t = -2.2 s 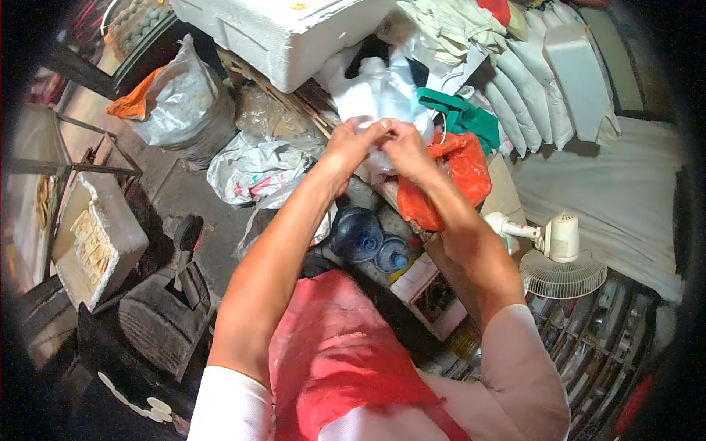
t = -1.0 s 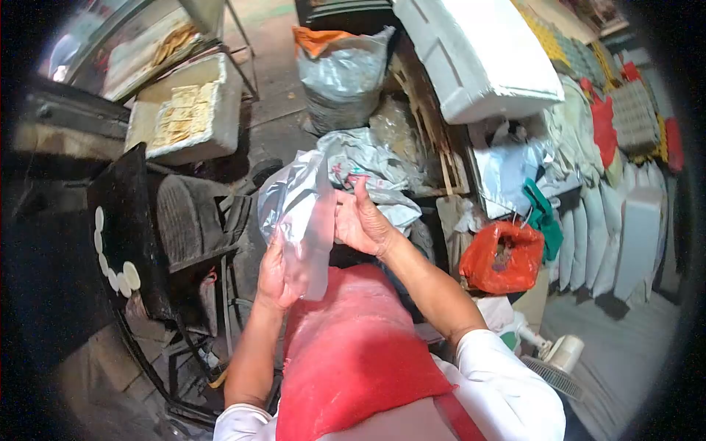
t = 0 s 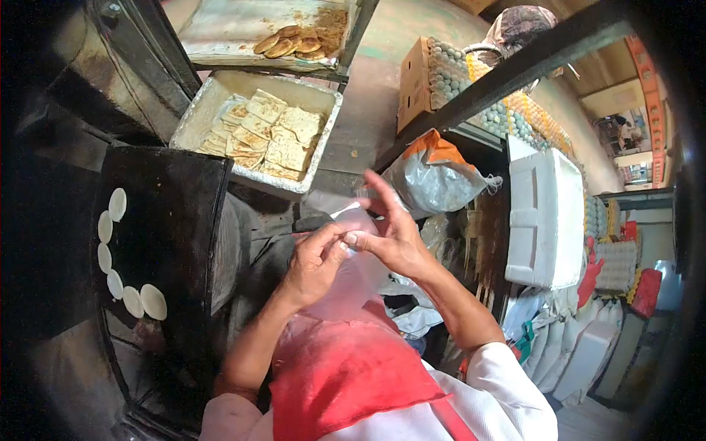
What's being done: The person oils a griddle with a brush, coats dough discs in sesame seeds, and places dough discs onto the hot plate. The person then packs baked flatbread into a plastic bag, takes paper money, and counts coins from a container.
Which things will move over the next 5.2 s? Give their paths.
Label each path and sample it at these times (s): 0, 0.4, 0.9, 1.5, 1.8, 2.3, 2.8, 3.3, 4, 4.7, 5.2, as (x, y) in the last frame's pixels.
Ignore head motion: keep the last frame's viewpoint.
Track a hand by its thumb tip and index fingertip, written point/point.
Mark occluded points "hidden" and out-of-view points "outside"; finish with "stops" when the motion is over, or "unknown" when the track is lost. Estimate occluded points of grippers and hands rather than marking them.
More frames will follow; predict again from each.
clear plastic bag: (344, 254) (318, 182) (315, 150) (288, 166) (271, 195) (309, 242) (301, 217) (259, 171) (253, 103) (344, 39) outside
folded baked flatbread: (266, 107) (266, 107) (266, 107) (266, 107) (266, 107) (261, 115) (258, 122) (277, 99) (279, 122) (347, 52) outside
left hand: (347, 245)/(350, 236) (322, 194)/(319, 168) (293, 146)/(304, 153) (288, 202)/(279, 199) (275, 224)/(265, 220) (300, 264)/(304, 273) (293, 236)/(296, 242) (255, 184)/(253, 177) (232, 129)/(204, 110) (323, 38)/(338, 19) (300, 107)/(304, 95)
right hand: (354, 231)/(359, 186) (321, 175)/(313, 178) (311, 140)/(310, 152) (304, 160)/(309, 158) (285, 168)/(290, 170) (245, 147)/(251, 138) (259, 123)/(261, 125) (278, 80)/(263, 81) (309, 102)/(295, 98) (344, 47)/(343, 53) outside

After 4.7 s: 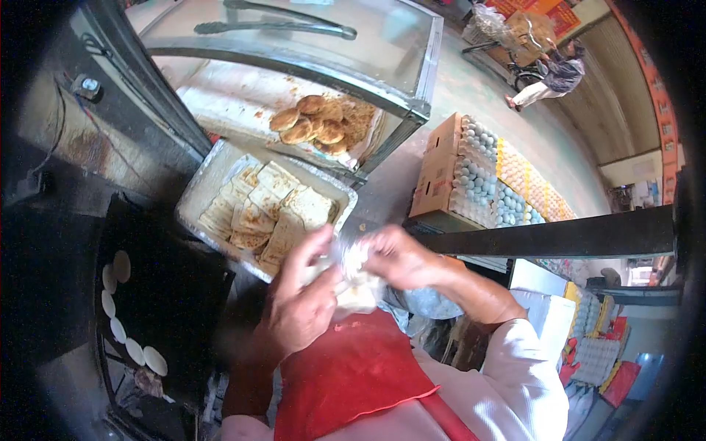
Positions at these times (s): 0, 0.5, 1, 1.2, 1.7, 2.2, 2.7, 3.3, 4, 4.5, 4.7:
clear plastic bag: (351, 276) outside (395, 15) (395, 15) (395, 15) hidden hidden hidden hidden hidden hidden
folded baked flatbread: (351, 289) outside (384, 13) (384, 13) hidden hidden hidden hidden hidden hidden hidden
left hand: (325, 282)/(347, 260) (300, 285)/(306, 269) (293, 307)/(296, 293) (281, 329)/(284, 317) (241, 394)/(241, 385) (266, 437)/(264, 431) outside outside outside outside outside
right hand: (353, 262)/(350, 268) outside (461, 55)/(466, 50) (449, 135)/(444, 142) (378, 373)/(377, 366) (324, 344)/(322, 341) (319, 396)/(318, 391) outside outside outside outside

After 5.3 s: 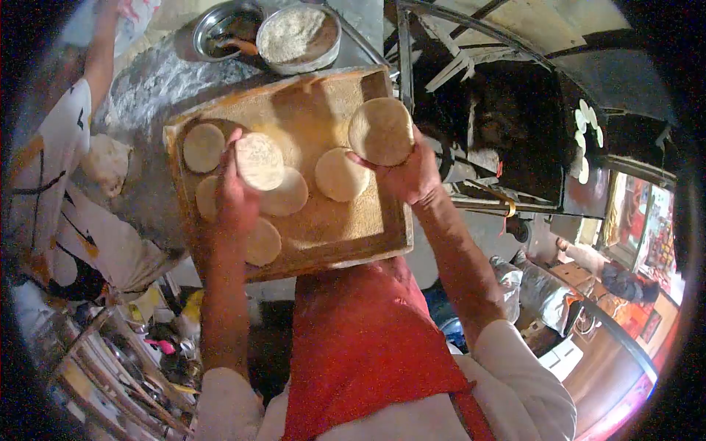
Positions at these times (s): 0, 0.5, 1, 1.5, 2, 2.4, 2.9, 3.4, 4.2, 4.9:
round dough disc: (381, 131) (448, 179) (568, 214) (602, 163) stops
round dough disc: (259, 161) (441, 185) (550, 212) (568, 212) (600, 182) stops
round dough disc: (342, 174) (342, 174) (342, 174) (342, 174) (342, 174) (342, 174) (342, 174) (340, 181) (396, 139) (554, 202)
round dough disc: (284, 193) (284, 193) (284, 193) (284, 193) (284, 193) (284, 193) (284, 193) (292, 193) (279, 187) (529, 198)
left hand: (235, 151)/(251, 135) (433, 146)/(468, 157) (571, 200)/(568, 205) (591, 202)/(585, 204) (608, 195)/(603, 183) (564, 214)/(555, 206) (308, 214)/(293, 204) (283, 185)/(273, 169) (263, 187)/(279, 163) (560, 176)/(564, 191)
right hand: (405, 123)/(379, 111) (467, 226)/(472, 198) (592, 218)/(586, 214) (611, 193)/(607, 190) (594, 222)/(591, 220) (578, 204)/(576, 198) (416, 208)/(410, 199) (344, 165)/(347, 151) (440, 114)/(395, 109) (567, 229)/(569, 215)

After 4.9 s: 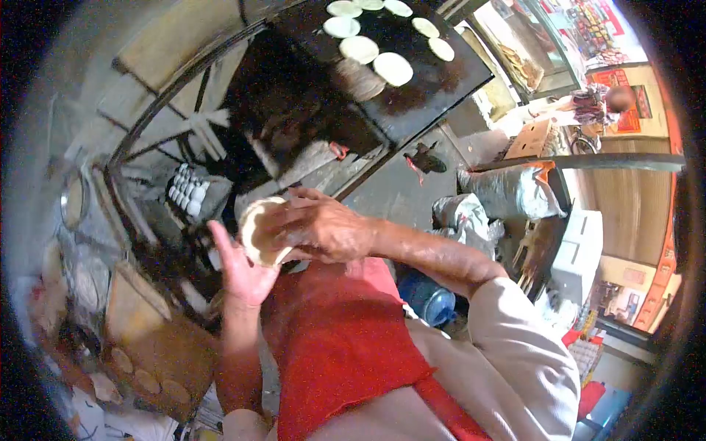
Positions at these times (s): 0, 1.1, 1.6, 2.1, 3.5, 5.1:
round dough disc: (268, 228) (427, 70) stops
round dough disc: (259, 240) (374, 21) stops
round dough disc: (174, 390) (174, 390) (174, 390) (174, 390) (122, 334) (404, 24)
round dough disc: (147, 380) (147, 380) (147, 380) (146, 381) (140, 356) (389, 40)
left hand: (213, 222)/(267, 201) (378, 26)/(369, 29) (221, 272)/(226, 261) (155, 393)/(147, 388) (126, 382)/(125, 358) (394, 77)/(391, 58)
right hand: (294, 255)/(273, 242) (429, 132)/(425, 130) (283, 212)/(278, 205) (175, 384)/(172, 375) (101, 344)/(96, 338) (399, 63)/(403, 49)

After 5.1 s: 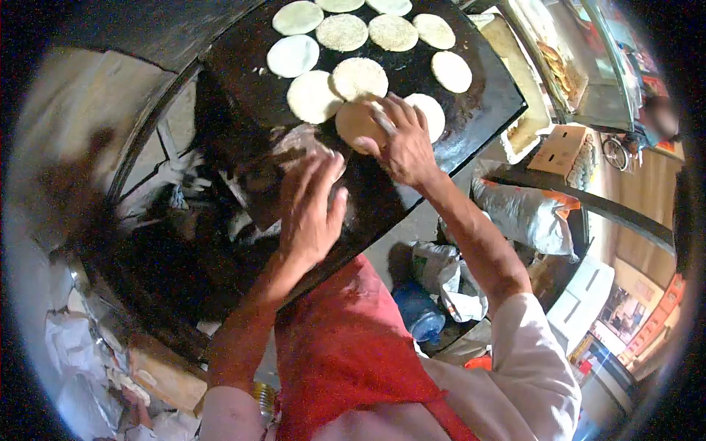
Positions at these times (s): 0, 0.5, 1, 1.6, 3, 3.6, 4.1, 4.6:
round dough disc: (147, 378) (147, 378) (147, 378) (172, 367) (415, 79) (400, 69) (353, 65) (353, 65)
blue banknote: hidden hidden hidden hidden hidden hidden (648, 169) (635, 159)
left hand: (341, 191)/(338, 156) (227, 323)/(213, 307) (155, 391)/(156, 384) (169, 374)/(167, 376) (418, 134)/(427, 109) (438, 99)/(429, 58) (502, 152)/(499, 137) (460, 264)/(450, 254)
right hand: (366, 136)/(376, 103) (343, 160)/(345, 136) (264, 339)/(249, 328) (234, 361)/(229, 356) (449, 329)/(453, 321) (575, 230)/(570, 230) (617, 180)/(614, 181) (628, 158)/(623, 158)

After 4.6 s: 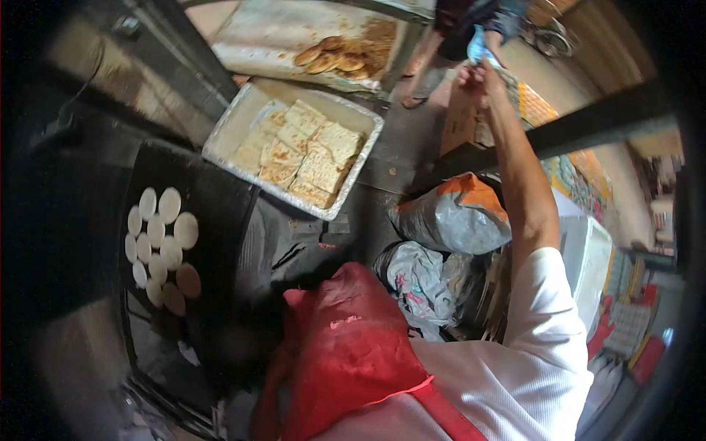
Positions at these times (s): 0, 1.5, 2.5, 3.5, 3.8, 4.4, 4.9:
blue banknote: (479, 49) (310, 419) outside outside outside (372, 438) (394, 434)
left hand: (300, 350)/(298, 341) (307, 406)/(312, 394) outside outside outside outside outside
right hand: (480, 57)/(473, 66) (325, 421)/(325, 415) outside outside outside (372, 440)/(375, 440) outside

